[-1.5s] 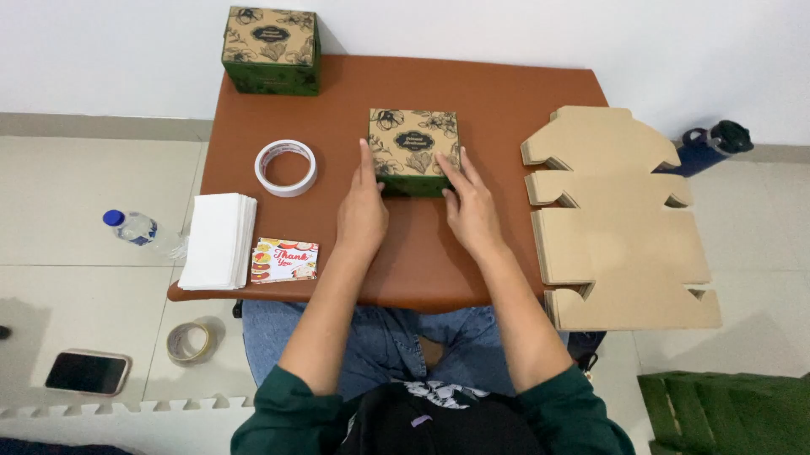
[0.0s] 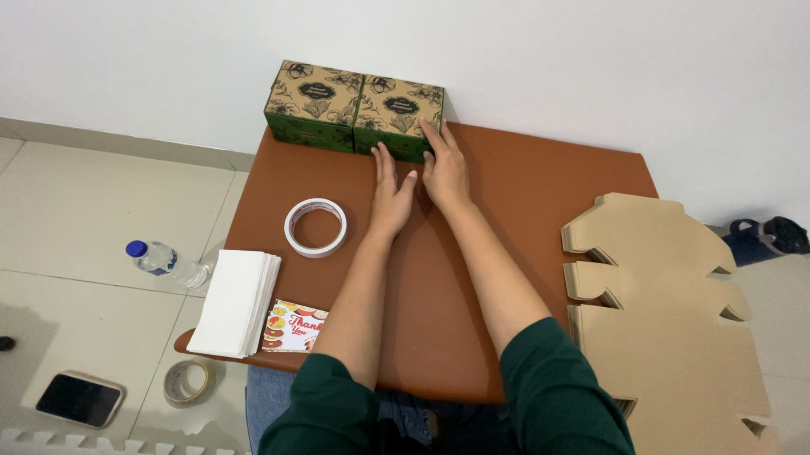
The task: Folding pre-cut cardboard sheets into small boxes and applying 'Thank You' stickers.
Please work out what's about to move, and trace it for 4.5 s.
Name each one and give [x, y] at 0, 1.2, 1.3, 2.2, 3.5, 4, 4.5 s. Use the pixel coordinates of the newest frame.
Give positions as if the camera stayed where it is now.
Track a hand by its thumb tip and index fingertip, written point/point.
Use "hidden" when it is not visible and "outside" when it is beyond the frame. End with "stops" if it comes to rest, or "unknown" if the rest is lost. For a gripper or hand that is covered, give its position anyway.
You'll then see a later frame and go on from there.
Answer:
assembled green and tan floral box: [399, 118] [415, 164] stops
pre-cut cardboard sheet with green printed side: [664, 329] [664, 329] [664, 329] [671, 317] [528, 313] [453, 306] [462, 292]
left hand: [411, 174]/[379, 144] [457, 317]/[447, 274] [454, 340]/[447, 296] [621, 448]/[621, 409] [478, 448]/[497, 427] outside/[403, 421] [405, 351]/[396, 348]
right hand: [429, 154]/[420, 119] [469, 331]/[489, 291] [472, 350]/[491, 309] outside/[713, 434] [552, 419]/[536, 389] [474, 414]/[456, 399] [502, 390]/[497, 359]

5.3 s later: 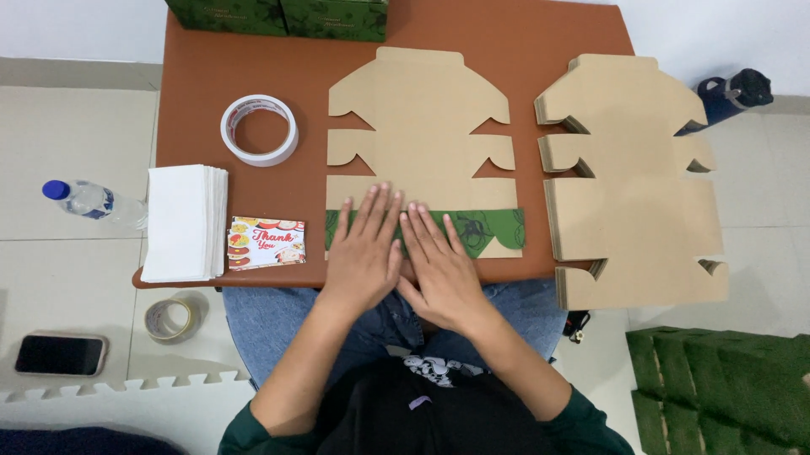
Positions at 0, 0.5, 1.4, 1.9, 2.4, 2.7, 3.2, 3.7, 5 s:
pre-cut cardboard sheet with green printed side: [420, 161] [416, 159] [428, 169] [420, 169] [416, 167] [415, 164] [414, 160] [415, 167] [427, 142]
left hand: [397, 242]/[400, 195] [410, 282]/[377, 205] [350, 186]/[329, 161] [349, 188]/[323, 150] [413, 193]/[402, 154] [404, 187]/[401, 144] [377, 166]/[350, 129] [361, 164]/[329, 115] [351, 111]/[343, 113]
right hand: [396, 279]/[402, 219] [447, 272]/[472, 207] [496, 196]/[528, 169] [486, 196]/[516, 158] [453, 185]/[460, 149] [409, 183]/[408, 142] [447, 172]/[457, 136] [469, 171]/[496, 120] [502, 129]/[504, 122]

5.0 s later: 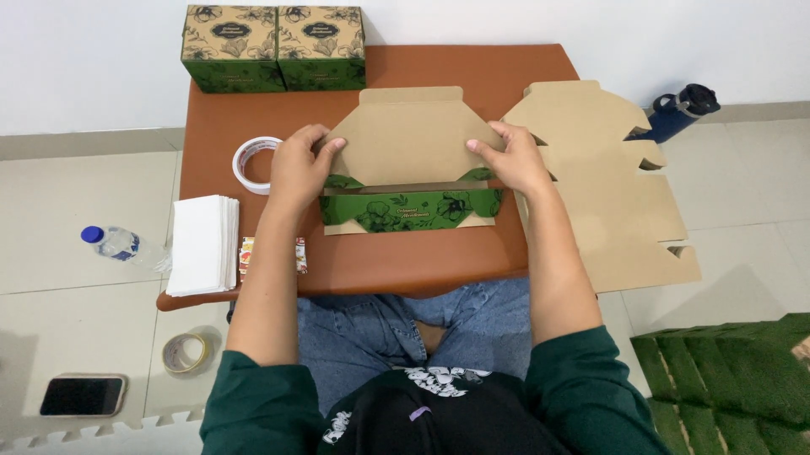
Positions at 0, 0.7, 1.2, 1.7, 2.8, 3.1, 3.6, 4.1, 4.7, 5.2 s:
pre-cut cardboard sheet with green printed side: [410, 167] [407, 183] [404, 185] [409, 195] [412, 194] [409, 192] [420, 190] [416, 191] stops
left hand: [342, 144]/[336, 147] [344, 154]/[334, 145] [411, 213]/[398, 149] [402, 222]/[397, 172] [376, 167]/[390, 145] [374, 171]/[381, 149] [355, 151]/[341, 122] [401, 184]/[399, 151] [405, 184]/[401, 147] [395, 178]/[390, 145]
right hand: [471, 149]/[472, 144] [466, 158]/[465, 143] [414, 206]/[420, 153] [408, 228]/[413, 178] [435, 146]/[433, 151] [422, 166]/[420, 146] [356, 193]/[350, 152] [438, 176]/[455, 147] [441, 192]/[474, 139] [424, 204]/[432, 175]

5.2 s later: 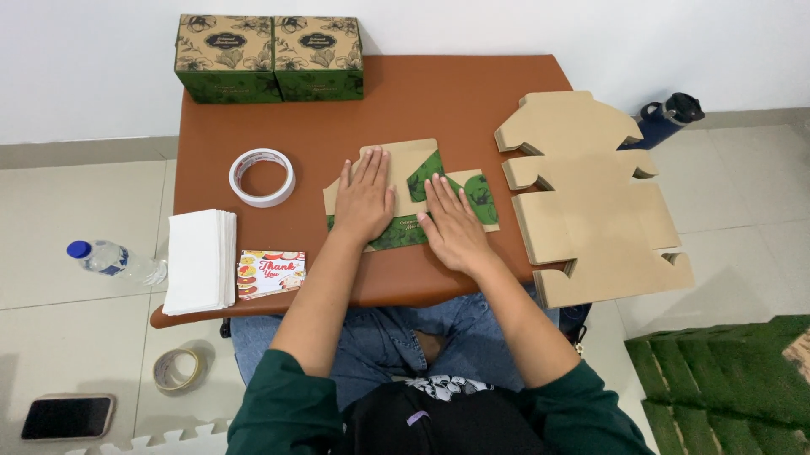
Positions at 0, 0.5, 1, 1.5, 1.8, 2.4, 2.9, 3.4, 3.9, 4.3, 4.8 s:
pre-cut cardboard sheet with green printed side: [408, 198] [404, 195] [404, 198] [404, 197] [406, 199] [406, 201] [409, 199] [385, 192] [356, 207] [361, 208] [365, 203]
left hand: [391, 188]/[385, 154] [391, 189]/[383, 155] [390, 191]/[376, 154] [357, 203]/[329, 153] [395, 220]/[373, 183] [390, 185]/[378, 135] [377, 156]/[375, 150] [290, 131]/[285, 128] [246, 221]/[238, 214] [245, 223]/[236, 217] [212, 203]/[194, 186]
right hand: [421, 214]/[428, 184] [410, 164]/[417, 135] [416, 220]/[422, 183] [416, 219]/[420, 183] [415, 221]/[419, 186] [415, 222]/[419, 187] [407, 268]/[401, 234] [429, 242]/[423, 231] [412, 231]/[419, 206] [462, 216]/[462, 204] [484, 225]/[481, 210]

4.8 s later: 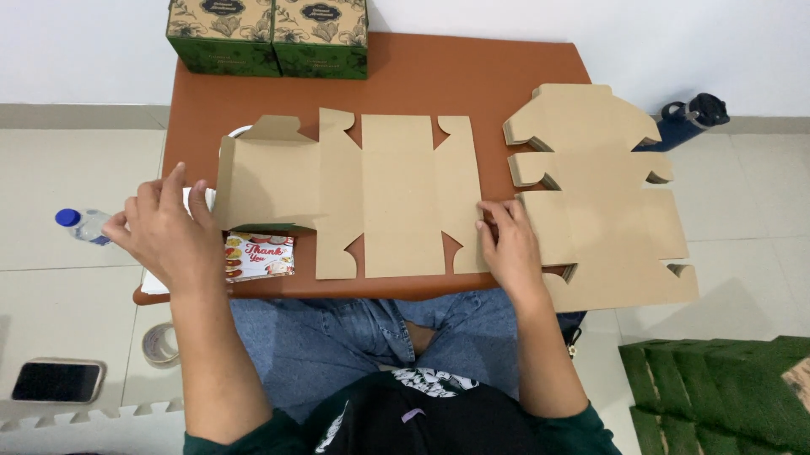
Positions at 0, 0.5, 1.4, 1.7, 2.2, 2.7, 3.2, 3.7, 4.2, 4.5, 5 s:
pre-cut cardboard sheet with green printed side: [361, 193] [358, 190] [355, 191] [355, 190] [356, 191] [359, 191] [373, 181] [378, 177] [376, 169] stops
left hand: [198, 184]/[179, 166] [453, 304]/[457, 223] [442, 244]/[445, 181] [443, 246]/[451, 216] [436, 252]/[452, 217] [451, 261]/[457, 218] [438, 294]/[429, 207] [397, 285]/[397, 208] [387, 218]/[368, 159] [389, 221]/[397, 206] [368, 225]/[390, 195]
right hand: [484, 225]/[483, 208] [471, 286]/[469, 240] [470, 208]/[477, 193] [469, 217]/[473, 197] [460, 251]/[446, 235] [467, 239]/[466, 226] [463, 247]/[466, 215] [468, 248]/[467, 217] [460, 213]/[478, 184] [465, 238]/[449, 211] [393, 238]/[386, 213]

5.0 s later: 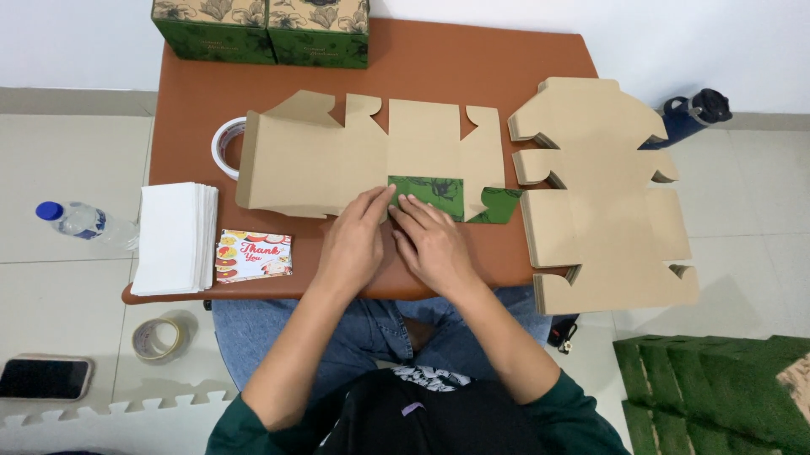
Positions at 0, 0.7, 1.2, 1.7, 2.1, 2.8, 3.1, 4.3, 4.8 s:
pre-cut cardboard sheet with green printed side: [380, 162] [376, 159] [376, 159] [383, 161] [404, 174] [399, 169] [399, 174] [389, 173] [392, 177]
left hand: [371, 221]/[394, 190] [368, 264]/[370, 220] [378, 251]/[375, 208] [283, 211]/[282, 208] [300, 144]/[300, 133] [455, 269]/[403, 203] [460, 270]/[426, 210] [443, 263]/[452, 231] [444, 255]/[446, 246]
right hand: [396, 234]/[390, 208] [384, 213]/[392, 207] [401, 222]/[391, 205] [502, 220]/[515, 190] [470, 269]/[480, 234] [445, 277]/[456, 248] [492, 282]/[514, 243] [472, 247]/[454, 226] [476, 243]/[475, 211]

